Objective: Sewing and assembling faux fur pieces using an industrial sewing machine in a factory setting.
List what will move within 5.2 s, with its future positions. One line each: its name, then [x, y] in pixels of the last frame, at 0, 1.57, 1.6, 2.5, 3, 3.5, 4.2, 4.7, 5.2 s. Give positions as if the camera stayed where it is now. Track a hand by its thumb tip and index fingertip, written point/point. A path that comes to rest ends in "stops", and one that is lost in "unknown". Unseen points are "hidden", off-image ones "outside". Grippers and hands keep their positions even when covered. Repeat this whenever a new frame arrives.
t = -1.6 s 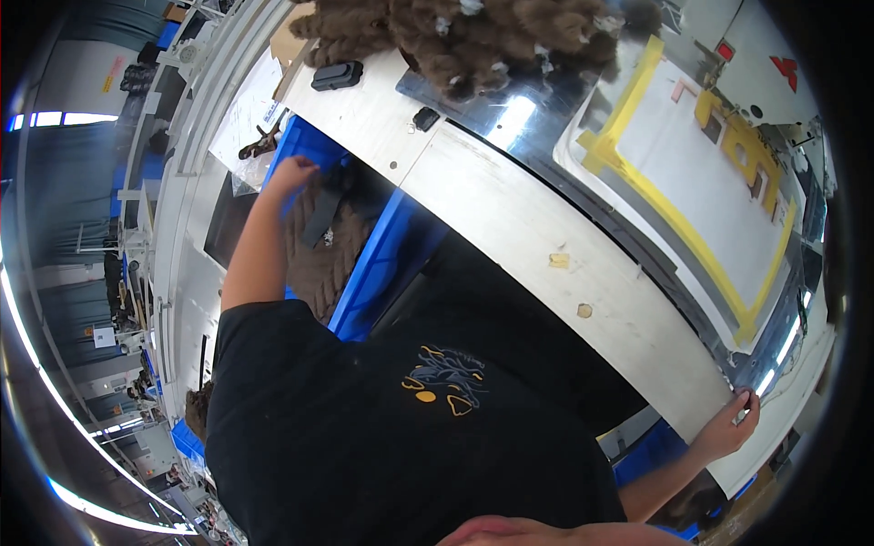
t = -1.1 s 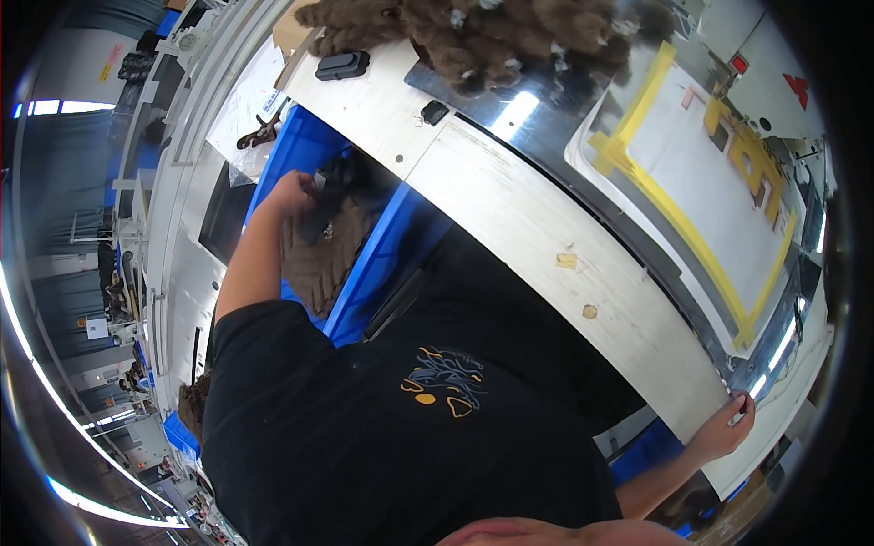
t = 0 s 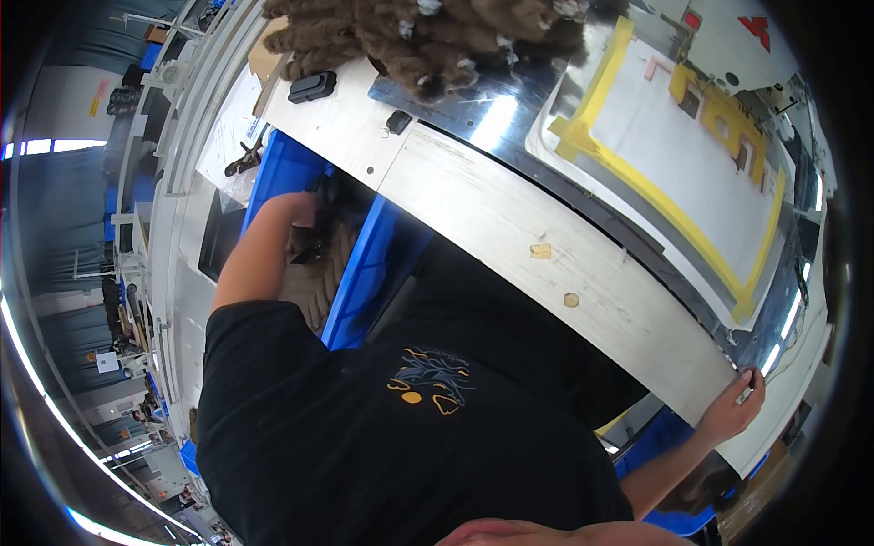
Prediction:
brown chevron fur panel with black straps: [314, 262] [707, 377] [701, 380] [614, 272] [638, 242] [649, 242] [650, 242] [660, 217] [673, 212]
left hand: [306, 231]/[312, 215] [691, 237]/[739, 213] [682, 262]/[729, 228] [637, 81]/[612, 85] [641, 45]/[625, 45] [637, 99]/[627, 82] [623, 141]/[632, 113] [636, 101]/[638, 76] [635, 95]/[639, 69]
right hand: [750, 374]/[758, 368] [741, 411]/[791, 373] [736, 419]/[789, 378] [742, 204]/[741, 214] [763, 170]/[770, 199] [760, 228]/[759, 216] [728, 246]/[736, 236] [743, 202]/[748, 190] [752, 194]/[755, 175]

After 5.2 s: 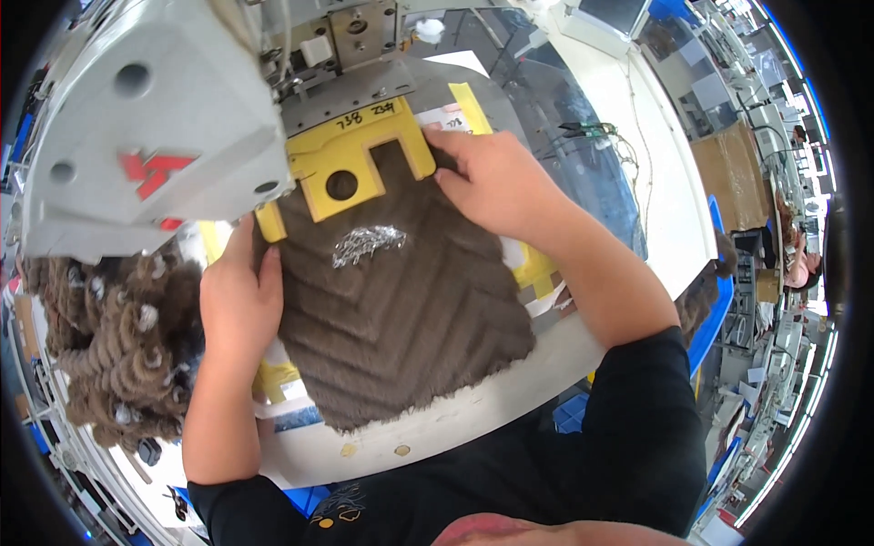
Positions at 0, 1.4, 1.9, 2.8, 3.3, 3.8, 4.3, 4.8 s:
brown chevron fur panel with black straps: [396, 293] [412, 286] [404, 292] [400, 296] [399, 285] [393, 264] [384, 254] [381, 259]
stuffed brown fur tube: hidden hidden hidden hidden [114, 332] [114, 332] [111, 327] [30, 328]
left hand: [266, 253]/[249, 219] [271, 253]/[268, 224] [263, 251]/[261, 222] [256, 243]/[254, 213] [266, 280]/[255, 247] [118, 417]/[103, 389] [114, 354]/[104, 321] unknown
right hand: [446, 170]/[434, 140] [470, 173]/[456, 142] [461, 175]/[450, 145] [455, 172]/[443, 146] [453, 168]/[442, 137] [449, 163]/[438, 131] [443, 163]/[432, 131] [440, 163]/[431, 129]

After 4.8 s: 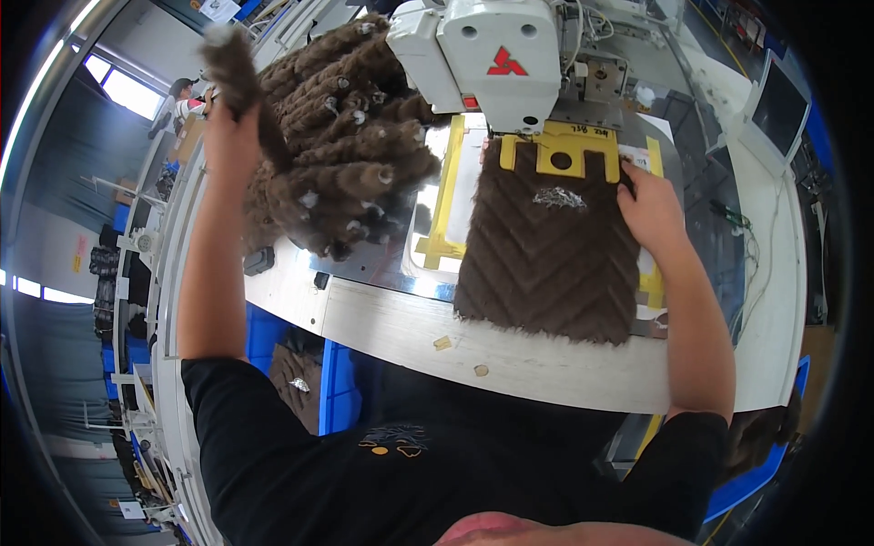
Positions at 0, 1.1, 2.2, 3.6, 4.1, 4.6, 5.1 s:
stuffed brown fur tube: [253, 109] [521, 165] [540, 240] [527, 233] [527, 242] [531, 210] [545, 228]
left hand: [251, 105]/[239, 96] [380, 145]/[418, 99] [509, 259]/[501, 200] [519, 231]/[520, 217] [526, 229]/[527, 216] [527, 202]/[531, 192] [529, 212]/[531, 205]
right hand: [623, 185]/[625, 161] [593, 197]/[586, 153] [561, 259]/[573, 239] [523, 256]/[550, 230] [540, 253]/[570, 249] [540, 239]/[560, 240] [520, 209]/[538, 183]

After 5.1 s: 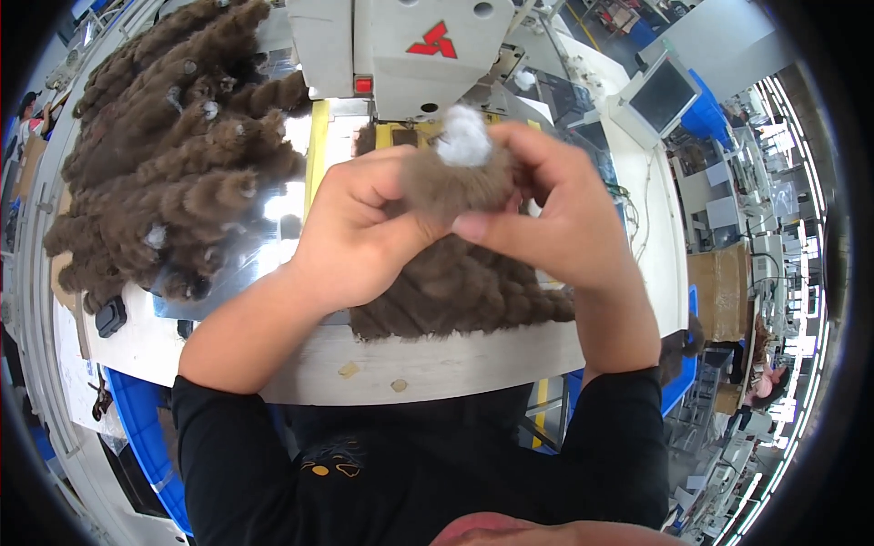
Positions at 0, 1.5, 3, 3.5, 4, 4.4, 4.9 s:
stuffed brown fur tube: [464, 232] [419, 261] [424, 255] [415, 281] [408, 284] [402, 290] [412, 283]
green-handled thread snips: [616, 191] [616, 191] [616, 191] [616, 191] [598, 182] [534, 156] [511, 210]
left hand: [457, 219]/[457, 210] [383, 185]/[409, 155] [401, 171]/[407, 148] [373, 123]/[419, 132] [423, 214]/[434, 169] [434, 224]/[433, 182] [422, 233]/[423, 204]
right hand: [453, 219]/[462, 184] [414, 141]/[421, 122] [451, 169]/[446, 171] [560, 173]/[556, 149] [605, 196]/[605, 184] [544, 171]/[534, 160] [477, 227]/[485, 201]

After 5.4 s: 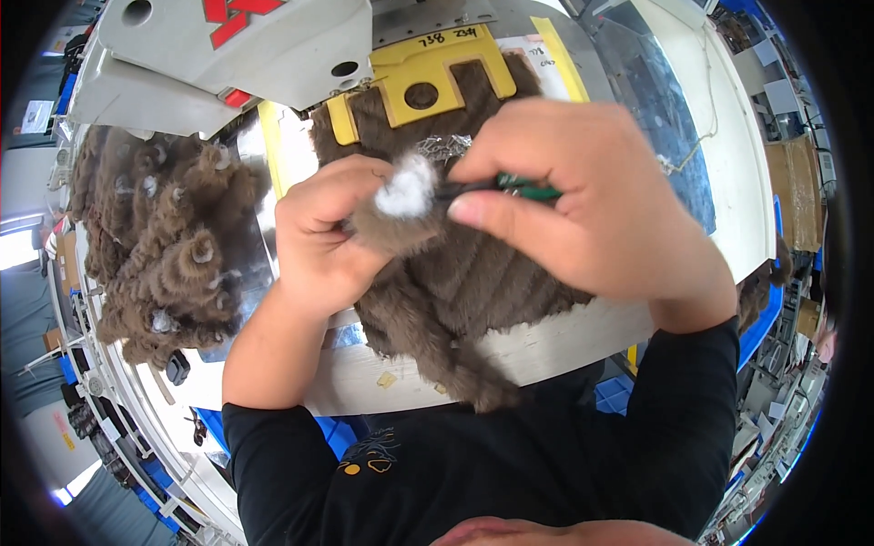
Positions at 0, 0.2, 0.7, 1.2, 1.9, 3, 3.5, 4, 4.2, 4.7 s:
stuffed brown fur tube: [406, 307] [399, 290] [397, 300] [406, 306] [407, 312] [407, 314] [407, 314] [408, 314] [406, 311] [412, 322]
green-handled thread snips: [503, 187] [655, 22] [498, 169] [490, 193] [497, 194] [505, 193] [503, 200] [515, 175] [502, 185] [484, 203]
left hand: [419, 235]/[406, 192] [413, 211]/[390, 166] [416, 218]/[394, 168] [424, 228]/[399, 186] [424, 231]/[403, 192] [427, 238]/[417, 202] [433, 242]/[422, 208] [404, 225]/[398, 198] [386, 208]/[374, 190] [391, 209]/[388, 198]
right hand: [482, 212]/[486, 182] [675, 37]/[691, 31] [471, 197]/[479, 148] [449, 216]/[459, 182] [452, 219]/[469, 187] [463, 223]/[474, 189] [454, 234]/[473, 200] [477, 218]/[487, 175] [464, 218]/[473, 176] [441, 225]/[454, 187]

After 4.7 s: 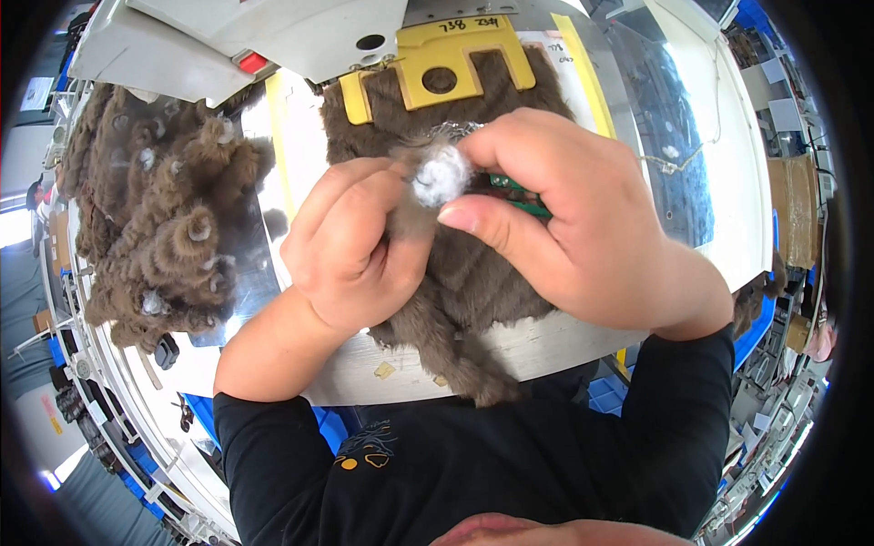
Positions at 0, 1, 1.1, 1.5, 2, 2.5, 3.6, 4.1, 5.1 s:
stuffed brown fur tube: [423, 311] [421, 310] [423, 310] [424, 311] [422, 310] [424, 312] [408, 290] [419, 270] [442, 234]
green-handled thread snips: [508, 191] [526, 183] [521, 187] [530, 186] [517, 187] [539, 114] [695, 62] [688, 76] [688, 76]
left hand: [406, 192]/[407, 180] [404, 194]/[402, 179] [405, 194]/[404, 179] [410, 200]/[410, 187] [412, 200]/[414, 185] [414, 201]/[418, 181] [418, 170]/[410, 153] [422, 157]/[421, 122] [372, 193]/[399, 111]
right hand: [463, 211]/[478, 173] [483, 201]/[491, 166] [477, 205]/[483, 166] [481, 198]/[490, 174] [472, 200]/[486, 174] [478, 152]/[473, 79] [687, 61]/[691, 55] [430, 160]/[431, 123] [395, 91]/[407, 63]

